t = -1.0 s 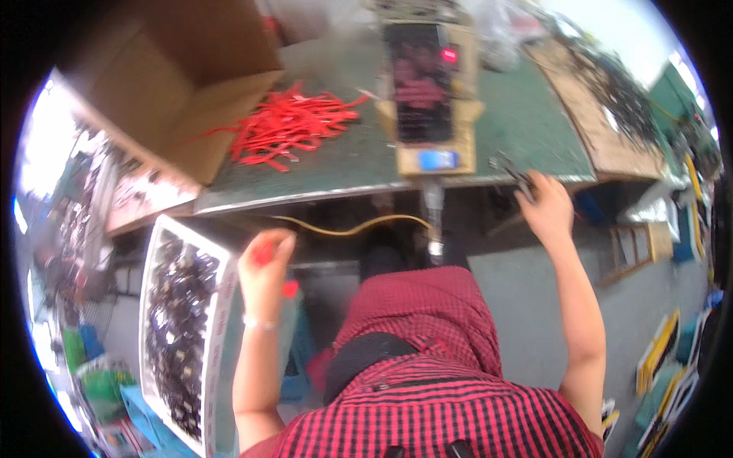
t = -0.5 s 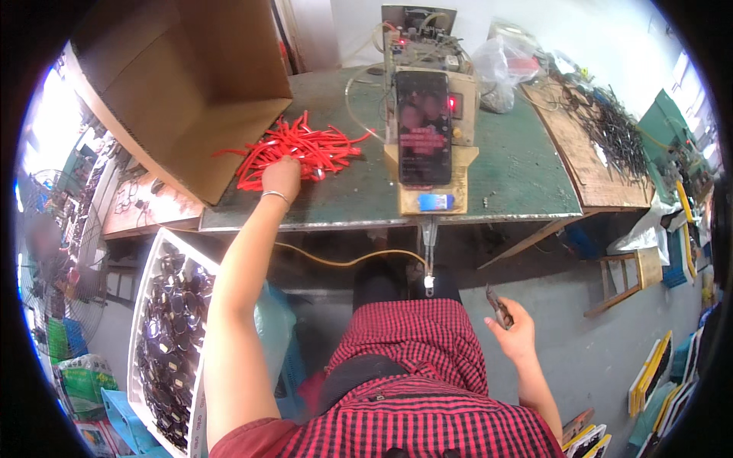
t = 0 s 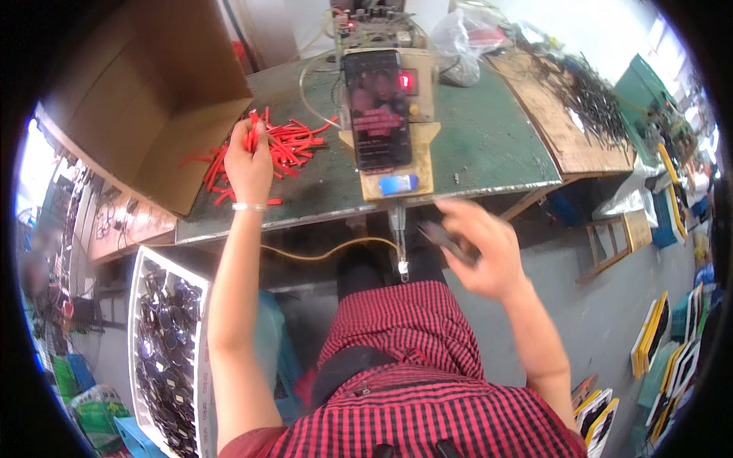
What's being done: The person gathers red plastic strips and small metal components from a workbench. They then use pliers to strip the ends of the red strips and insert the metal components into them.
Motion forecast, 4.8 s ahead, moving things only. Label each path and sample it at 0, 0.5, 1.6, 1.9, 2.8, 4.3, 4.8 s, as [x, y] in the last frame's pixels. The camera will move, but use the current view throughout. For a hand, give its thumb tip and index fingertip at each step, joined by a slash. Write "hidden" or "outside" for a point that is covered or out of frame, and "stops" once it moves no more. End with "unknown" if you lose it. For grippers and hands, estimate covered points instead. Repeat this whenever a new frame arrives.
metal pliers: [449, 243] [498, 138] [463, 313] [455, 317] [451, 301] [458, 298] [488, 200]
small bunch of red plastic strips: [252, 137] [360, 317] [401, 328] [401, 328] [359, 337] [366, 328] [356, 313]
left hand: [265, 128]/[261, 124] [366, 287]/[377, 276] [407, 295]/[414, 284] [408, 296]/[415, 283] [383, 306]/[395, 292] [403, 320]/[415, 298] [359, 277]/[366, 266]
right hand: [450, 250]/[451, 225] [467, 156]/[473, 136] [445, 325]/[450, 310] [439, 328]/[444, 312] [445, 325]/[448, 290] [449, 329]/[439, 302] [490, 217]/[496, 196]

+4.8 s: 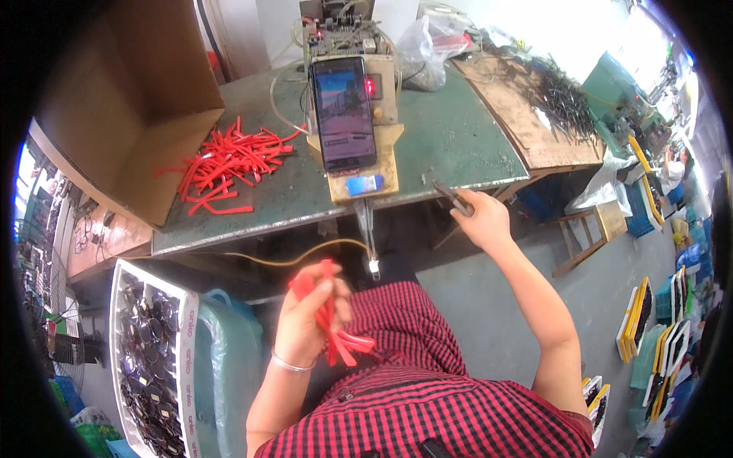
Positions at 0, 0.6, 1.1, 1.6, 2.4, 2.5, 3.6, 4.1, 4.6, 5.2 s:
metal pliers: [455, 199] [458, 197] [448, 279] [439, 290] [434, 294] [433, 294] [416, 317] [452, 247] [465, 187] [473, 271]
small bunch of red plastic strips: [329, 315] [219, 211] [321, 313] [370, 329] [374, 327] [373, 327] [327, 339] [331, 329] [224, 259] [210, 192]
single red plastic strip: [228, 211] [199, 213] hidden hidden hidden hidden hidden hidden hidden hidden
left hand: [329, 278]/[336, 268] [233, 205]/[238, 198] [319, 274]/[331, 270] [380, 293]/[386, 285] [380, 293]/[386, 284] [381, 292]/[387, 284] [375, 330]/[381, 324] [367, 307]/[378, 301] [239, 252]/[235, 249] [229, 175]/[230, 163]
right hand: [458, 215]/[462, 194] [459, 213]/[466, 192] [434, 294]/[438, 276] [425, 304]/[428, 286] [420, 309]/[424, 291] [420, 309]/[424, 291] [433, 322]/[420, 300] [444, 278]/[438, 256] [466, 200]/[472, 180] [466, 287]/[475, 266]

